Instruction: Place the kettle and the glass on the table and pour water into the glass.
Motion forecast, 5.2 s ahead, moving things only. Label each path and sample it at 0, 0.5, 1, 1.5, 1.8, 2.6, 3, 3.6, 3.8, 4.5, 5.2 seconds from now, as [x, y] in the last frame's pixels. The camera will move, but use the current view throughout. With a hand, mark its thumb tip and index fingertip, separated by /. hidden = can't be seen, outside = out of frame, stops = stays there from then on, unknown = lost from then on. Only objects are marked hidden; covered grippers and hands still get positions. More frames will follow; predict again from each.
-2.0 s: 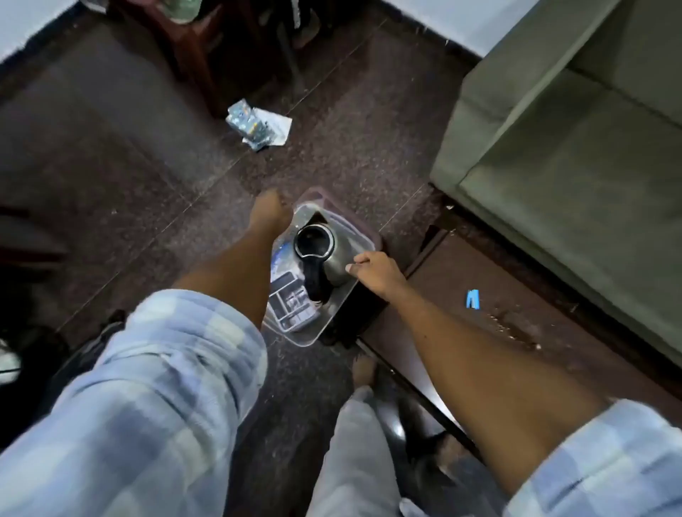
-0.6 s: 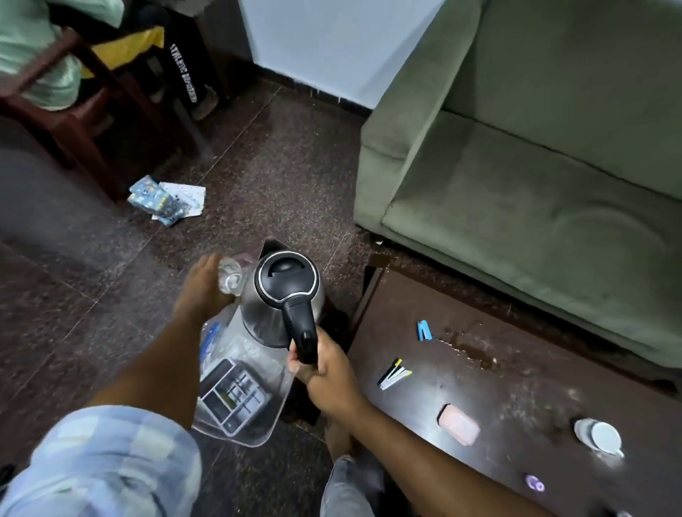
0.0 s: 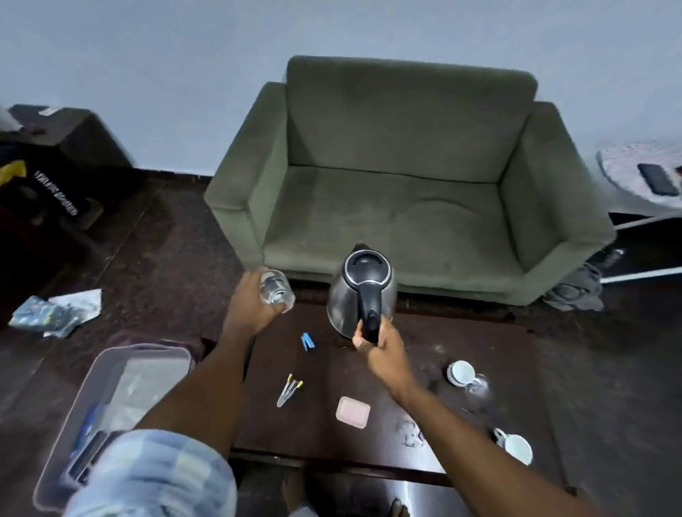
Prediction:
steel electric kettle: [362, 293] [415, 325] [399, 366] [413, 393] [413, 390] [424, 387] [415, 381] [420, 381] [418, 378] [428, 378] [439, 381]
clear drinking glass: [276, 290] [358, 318] [360, 347] [358, 363] [359, 365] [362, 359] [368, 353] stops
left hand: [287, 308]/[273, 277] [369, 333]/[355, 298] [367, 363]/[354, 332] [365, 376]/[349, 345] [364, 379]/[349, 349] [368, 375]/[360, 346] [372, 370]/[365, 340] stops
right hand: [357, 342]/[358, 334] [404, 359]/[408, 353] [397, 393]/[399, 387] [413, 394]/[416, 403] [413, 387]/[420, 393] [431, 362]/[436, 356] [412, 351]/[423, 347] [402, 350]/[413, 341] [399, 346]/[411, 336] [402, 347]/[414, 334] [411, 347]/[421, 330]

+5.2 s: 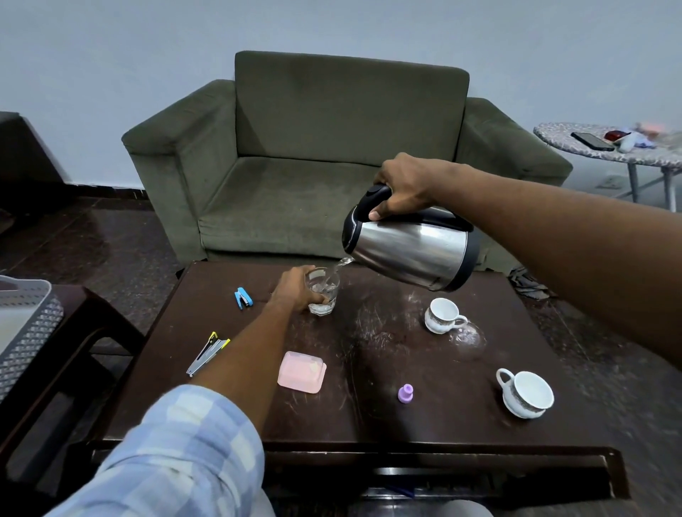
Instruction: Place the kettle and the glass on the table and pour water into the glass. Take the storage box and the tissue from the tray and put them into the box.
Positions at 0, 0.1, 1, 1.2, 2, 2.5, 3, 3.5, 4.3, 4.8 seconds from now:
steel electric kettle: [411, 245] [413, 243] [404, 258] [402, 270] [378, 282] [405, 272] [418, 270] [416, 275] stops
clear drinking glass: [322, 291] [322, 291] [322, 292] [323, 292] [323, 291] [351, 284] stops
left hand: [328, 302]/[315, 270] [328, 302]/[315, 270] [327, 303]/[316, 271] [326, 303]/[315, 270] [328, 302]/[313, 270] [358, 294]/[344, 264] [356, 291]/[331, 246] [61, 262]/[26, 232] outside unknown
right hand: [370, 216]/[382, 203] [370, 214]/[383, 201] [372, 228]/[391, 221] [375, 240]/[396, 233] [392, 275]/[405, 287] [415, 266]/[428, 282] [432, 262]/[453, 272] [172, 224]/[217, 190] outside outside

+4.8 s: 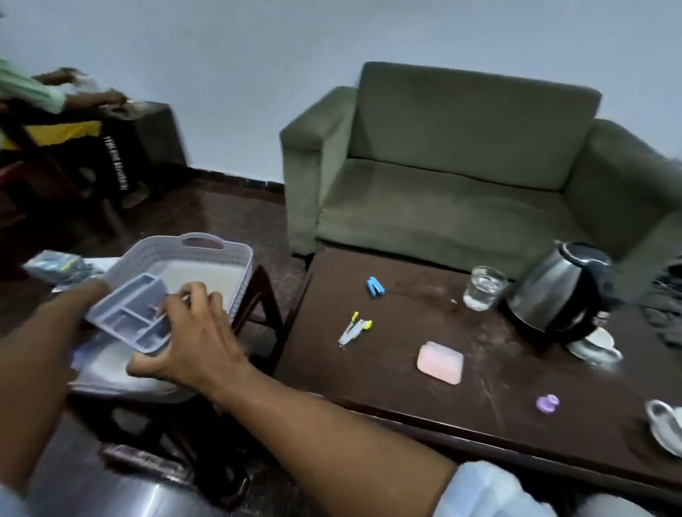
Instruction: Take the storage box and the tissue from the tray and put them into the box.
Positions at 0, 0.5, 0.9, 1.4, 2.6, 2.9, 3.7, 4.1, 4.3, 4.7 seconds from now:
grey compartment storage box: [133, 312] [402, 245] [523, 325] [505, 351] [490, 351] stops
white tissues: hidden [155, 317] [274, 309] [432, 298] [500, 303] [507, 280] [479, 274] [469, 267] [496, 278] [501, 300]
clear zip bag with blue seal: [131, 299] [162, 295] [273, 230] [449, 277] [547, 274] [551, 272] [522, 272] [489, 271] [427, 289] [381, 338]
right hand: [133, 368]/[167, 312] [385, 274]/[411, 261] [495, 344]/[526, 343] [471, 367]/[503, 367] [511, 246]/[517, 257] [556, 277]/[558, 259] [498, 272]/[503, 285] [489, 273]/[476, 267] [513, 279]/[518, 281] [502, 290]/[510, 296]

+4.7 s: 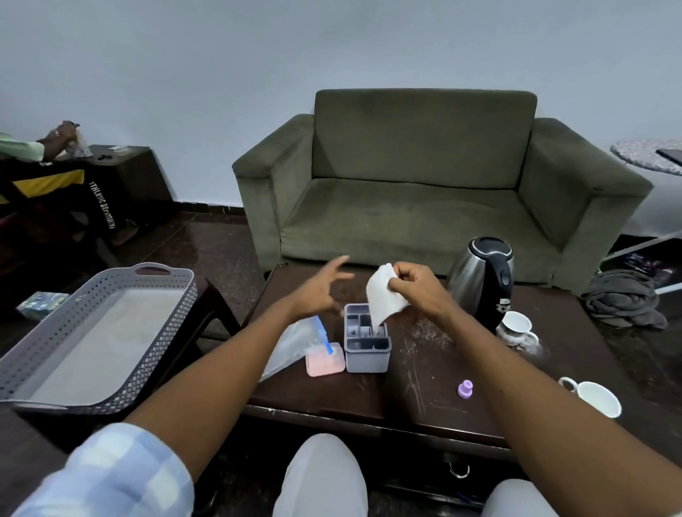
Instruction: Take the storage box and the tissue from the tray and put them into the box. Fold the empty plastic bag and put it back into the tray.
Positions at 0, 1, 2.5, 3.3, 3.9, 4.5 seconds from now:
grey compartment storage box: [367, 339] [367, 339] [367, 339] [378, 278] [380, 288] [380, 288]
white tissues: [384, 295] [371, 327] [371, 303] [377, 269] stops
clear zip bag with blue seal: [295, 343] [295, 343] [295, 343] [295, 343] [266, 339] [310, 256]
left hand: [339, 318]/[344, 265] [354, 338]/[363, 316] [357, 322]/[345, 295] [336, 300]/[328, 277] [324, 331]/[303, 323] [302, 261]/[293, 242]
right hand: [392, 287]/[398, 292] [390, 343]/[380, 332] [382, 325]/[378, 328] [387, 302]/[388, 290] [326, 344]/[324, 337] [325, 270]/[330, 259]

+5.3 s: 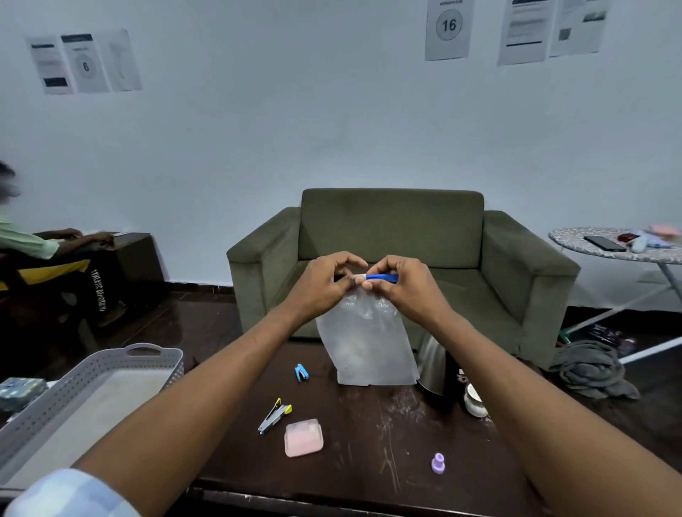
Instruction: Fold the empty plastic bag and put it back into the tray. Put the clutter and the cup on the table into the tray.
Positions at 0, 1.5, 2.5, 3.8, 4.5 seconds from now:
clear zip bag with blue seal: [367, 333] [385, 297] [330, 335] [79, 456] [79, 456]
left hand: [360, 278]/[365, 273] [346, 293]/[347, 272] [309, 323]/[304, 318] [238, 380]/[249, 373] [269, 422]/[267, 407]
right hand: [362, 286]/[370, 281] [420, 285]/[435, 265] [353, 355]/[356, 347] [299, 436]/[304, 402] [317, 465]/[327, 439]

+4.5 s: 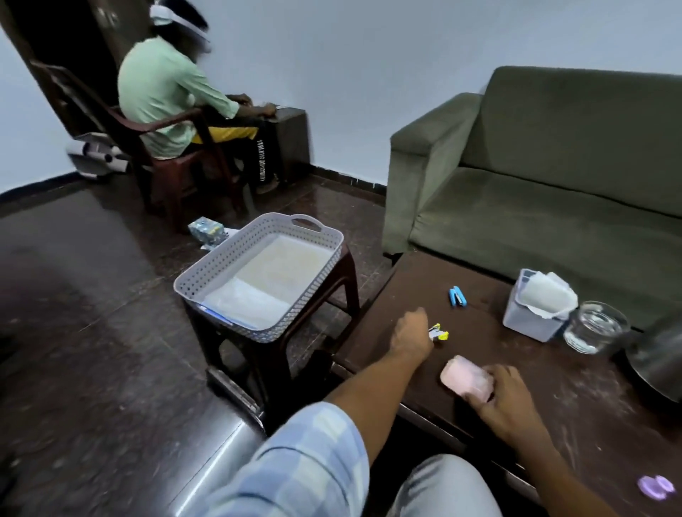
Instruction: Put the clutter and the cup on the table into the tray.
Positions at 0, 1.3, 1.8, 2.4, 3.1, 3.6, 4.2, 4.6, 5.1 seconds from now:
small pink case: [467, 379] [279, 294] stops
bunch of yellow-tipped white sachets: [436, 334] hidden [244, 286] [244, 286] [244, 286] [244, 286] [244, 286] [244, 286] hidden
blue clips: [457, 296] hidden hidden [271, 230] hidden hidden hidden [310, 202] hidden
small purple bottle: [655, 487] [655, 487] [557, 357] [294, 266] [294, 277] stops
white teacup: outside outside outside outside outside outside outside [436, 242] [285, 215]
white teacup: outside outside outside outside outside outside outside [476, 311] [316, 223]
left hand: [423, 338]/[421, 321] [478, 305]/[469, 279] [456, 274]/[461, 273] [267, 245]/[264, 241] [672, 384]/outside outside outside [439, 242]/[439, 215] [289, 218]/[281, 206]
right hand: [470, 404]/[486, 382] [621, 431]/[663, 426] [554, 364]/[555, 361] [298, 257]/[300, 258] outside outside outside [477, 308]/[485, 292] [315, 221]/[320, 210]

